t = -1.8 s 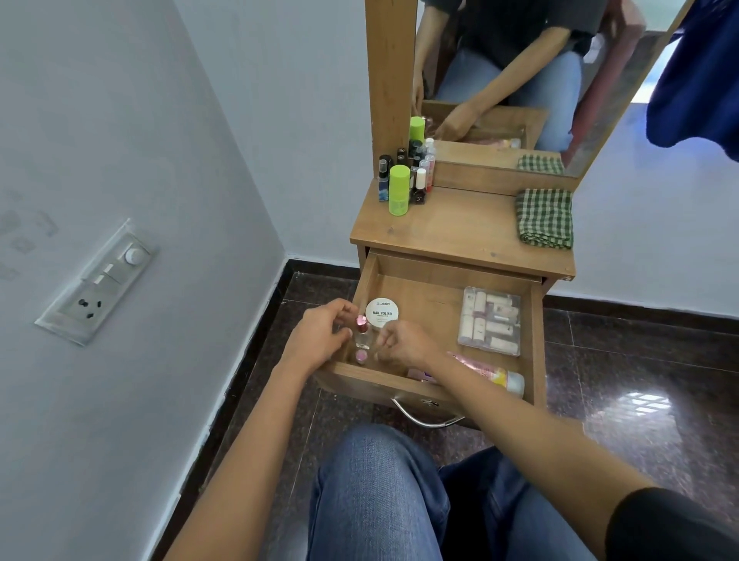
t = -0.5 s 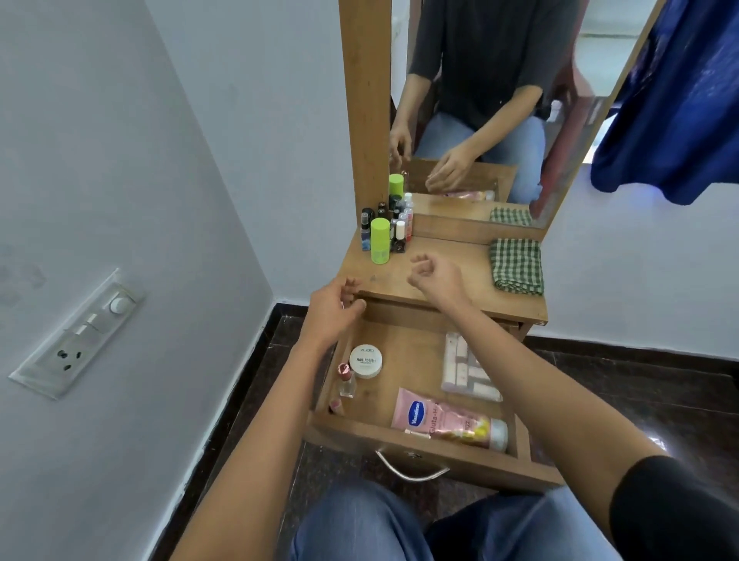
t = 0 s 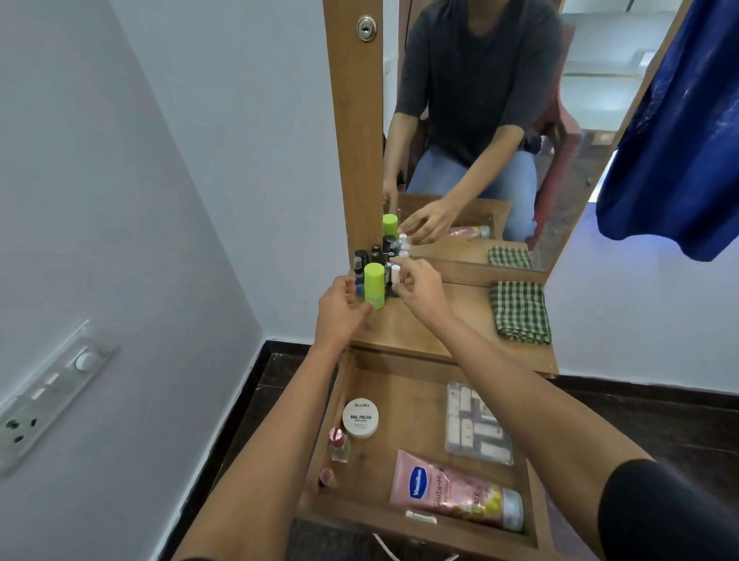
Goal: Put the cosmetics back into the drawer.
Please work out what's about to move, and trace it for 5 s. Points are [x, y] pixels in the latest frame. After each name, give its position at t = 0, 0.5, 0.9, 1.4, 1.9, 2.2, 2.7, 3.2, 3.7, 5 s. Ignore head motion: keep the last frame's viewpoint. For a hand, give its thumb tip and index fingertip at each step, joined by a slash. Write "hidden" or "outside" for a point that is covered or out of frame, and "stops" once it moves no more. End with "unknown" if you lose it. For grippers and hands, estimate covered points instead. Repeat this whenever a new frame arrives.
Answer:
lime green bottle: [374, 285] [374, 282] [376, 289] [366, 311] [340, 359] [337, 358] [331, 358] [364, 364] [417, 383] [440, 380]
dark nail polish with white cap: [395, 279] [402, 283] [411, 294] [409, 312] [392, 382] [379, 378] [360, 364] stops
left hand: [374, 302]/[356, 281] [386, 295]/[366, 280] [387, 300]/[368, 288] [375, 326]/[358, 306] [350, 372]/[334, 358] [346, 371]/[334, 357] [343, 371]/[327, 353] [374, 379]/[359, 359] [426, 402]/[415, 375] [443, 399]/[424, 379]
right hand: [398, 288]/[392, 263] [406, 277]/[404, 276] [413, 291]/[410, 281] [407, 324]/[413, 315] [391, 395]/[391, 387] [380, 392]/[376, 381] [365, 375]/[365, 375] [403, 393]/[398, 386] [424, 409]/[427, 388] [458, 409]/[461, 393]

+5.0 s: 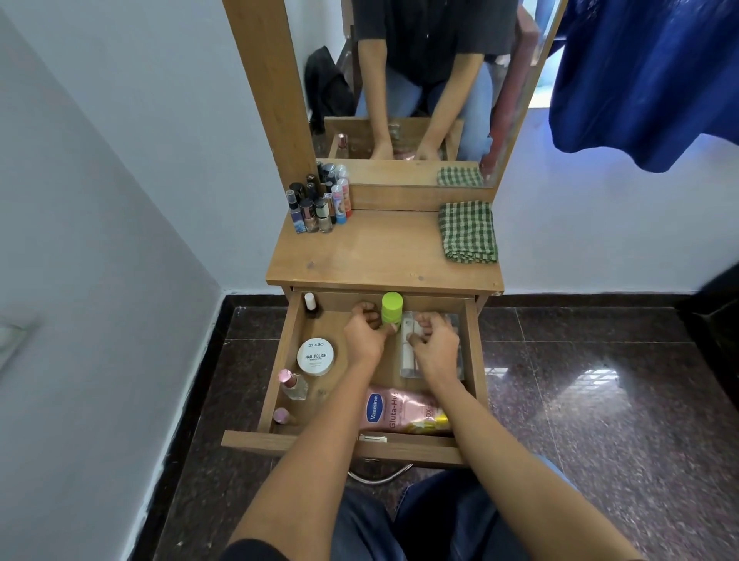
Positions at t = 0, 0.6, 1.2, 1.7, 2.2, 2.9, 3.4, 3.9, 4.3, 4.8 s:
brownish nail polish with black cap: [309, 216] [309, 216] [306, 215] [320, 218] [313, 222] [299, 302] [312, 309] [309, 311] stops
clear nail polish with black cap: [323, 216] [323, 216] [323, 213] [335, 217] [342, 235] [337, 306] [330, 312] [324, 308] stops
left hand: [396, 328]/[376, 311] [317, 262]/[311, 259] [303, 218]/[298, 193] [312, 217]/[310, 202] [314, 224]/[312, 208] [300, 302]/[291, 292] [309, 308]/[307, 294] [312, 312]/[304, 297] [310, 312]/[300, 298] [308, 307]/[294, 299]
right hand: [411, 336]/[414, 320] [373, 285]/[369, 274] [327, 222]/[318, 191] [334, 224]/[330, 208] [340, 236]/[339, 222] [333, 311]/[332, 299] [336, 324]/[338, 312] [329, 320]/[331, 314] [329, 318]/[330, 316] [332, 316]/[336, 310]

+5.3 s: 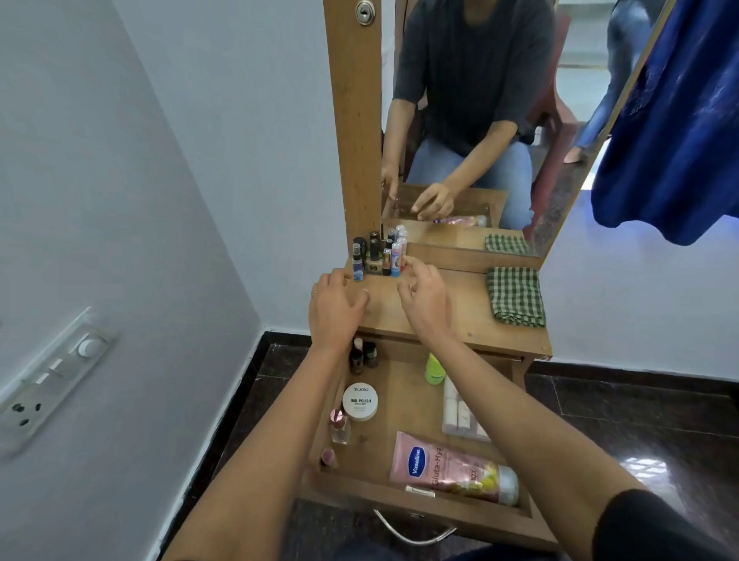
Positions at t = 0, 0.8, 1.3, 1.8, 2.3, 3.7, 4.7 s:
slim blue spray bottle: [358, 266] [357, 263] [357, 261] [349, 272] [332, 349] [355, 389] [347, 410]
lilac lip balm tube with blue cap: [395, 260] [398, 262] [403, 277] [402, 280] [366, 439] [340, 457] [340, 457]
left hand: [364, 289]/[350, 276] [364, 270]/[346, 256] [370, 265]/[353, 261] [361, 276]/[348, 273] [350, 361]/[338, 356] [358, 408]/[356, 385] [331, 391]/[331, 382]
right hand: [403, 280]/[404, 259] [400, 260]/[399, 246] [400, 266]/[402, 260] [405, 285]/[403, 263] [374, 449]/[370, 440] [352, 419]/[349, 398] [360, 426]/[353, 409]

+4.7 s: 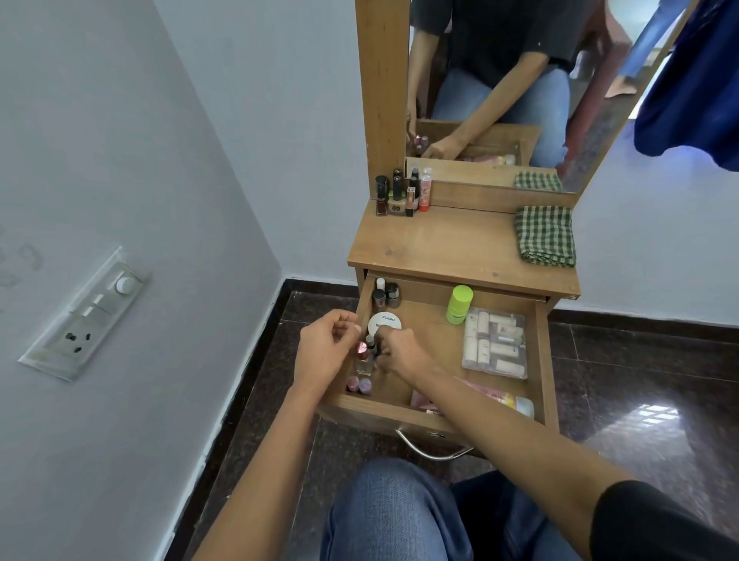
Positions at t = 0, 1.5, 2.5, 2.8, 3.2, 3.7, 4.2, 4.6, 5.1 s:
dark brown nail polish: [381, 199] [381, 199] [382, 191] [382, 192] [380, 196] [364, 222] [383, 282] [389, 290] [384, 294]
beige nail polish with black cap: [396, 201] [396, 201] [396, 201] [396, 201] [398, 199] [392, 196] [423, 288] [416, 297] [416, 298]
left hand: [356, 326]/[356, 318] [384, 221]/[379, 215] [387, 201]/[379, 197] [385, 204]/[379, 201] [383, 207]/[378, 203] [368, 228]/[362, 224] [390, 291]/[382, 286] [398, 296]/[389, 287] [393, 300]/[385, 285]
right hand: [383, 361]/[376, 345] [424, 212]/[421, 187] [415, 203]/[415, 196] [415, 199]/[413, 191] [405, 196]/[401, 170] [397, 194]/[398, 185] [424, 286]/[424, 280] [417, 300]/[414, 293] [415, 304]/[418, 291]

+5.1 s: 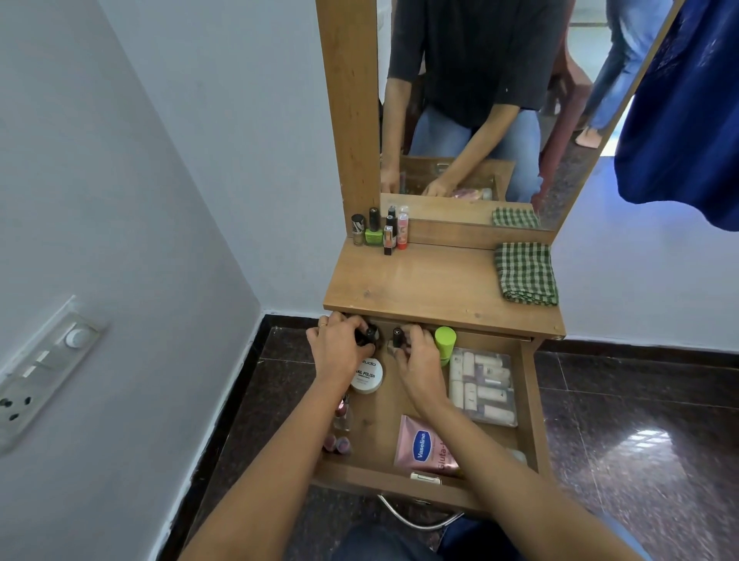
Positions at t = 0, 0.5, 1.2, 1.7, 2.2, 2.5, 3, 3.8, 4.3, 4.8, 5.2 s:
pink lip balm tube with red cap: [402, 231] [402, 231] [402, 231] [402, 231] [402, 231] [402, 231] [402, 231] [402, 231] [404, 226] [414, 237] [390, 371]
slim peach and black lipstick: [388, 241] [388, 241] [388, 241] [388, 241] [388, 241] [388, 241] [388, 241] [388, 241] [387, 237] [385, 252] [365, 303]
left hand: [372, 344]/[364, 328] [378, 343]/[369, 332] [377, 343]/[371, 332] [373, 347]/[368, 334] [370, 345]/[365, 328] [370, 343]/[364, 327] [373, 343]/[367, 325] [376, 259]/[368, 249] [399, 238]/[383, 234] [388, 247]/[381, 250] [366, 301]/[362, 302]
right hand: [397, 348]/[399, 334] [402, 352]/[401, 339] [375, 383]/[376, 370] [384, 367]/[382, 356] [386, 367]/[381, 357] [403, 358]/[408, 352] [397, 344]/[398, 348] [417, 252]/[412, 236] [407, 230]/[400, 213] [420, 235]/[420, 225] [400, 361]/[395, 350]

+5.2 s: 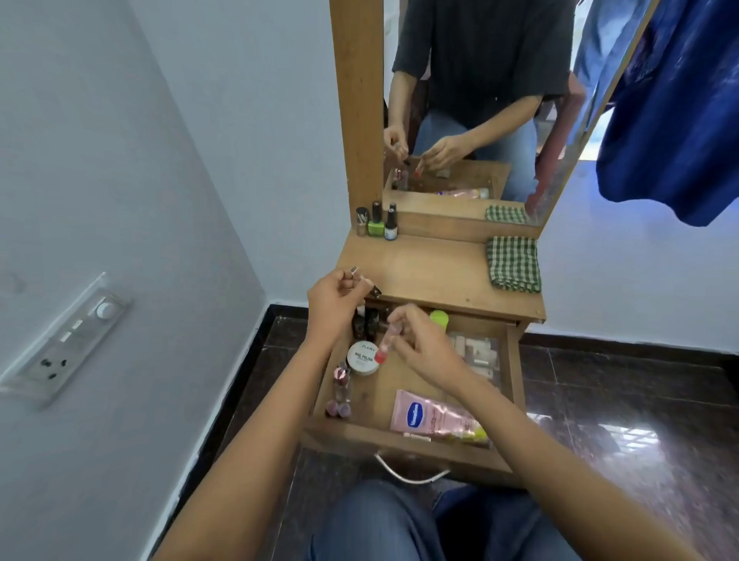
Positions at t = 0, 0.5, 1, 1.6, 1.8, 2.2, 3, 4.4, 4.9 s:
pink lip balm tube with red cap: [387, 344] [373, 414] [356, 412] stops
slim peach and black lipstick: [366, 283] [345, 356] [350, 355] [369, 374] [371, 383] [369, 416] stops
gold nail polish with patterned cap: [361, 221] [361, 221] [361, 221] [361, 221] [361, 221] [361, 221] [361, 221] [362, 219] [349, 235]
left hand: [367, 281]/[363, 282] [352, 363]/[350, 356] [356, 362]/[354, 354] [370, 375]/[368, 362] [367, 383]/[367, 362] [355, 363]/[356, 350] [363, 346]/[365, 333] [367, 221]/[357, 214] [349, 230]/[339, 218]
right hand: [396, 334]/[392, 325] [385, 419]/[367, 412] [368, 418]/[358, 425] [372, 391]/[369, 374] [374, 396]/[370, 384] [383, 426]/[375, 420] [385, 409]/[369, 401] [376, 215]/[379, 203] [380, 215]/[378, 204]

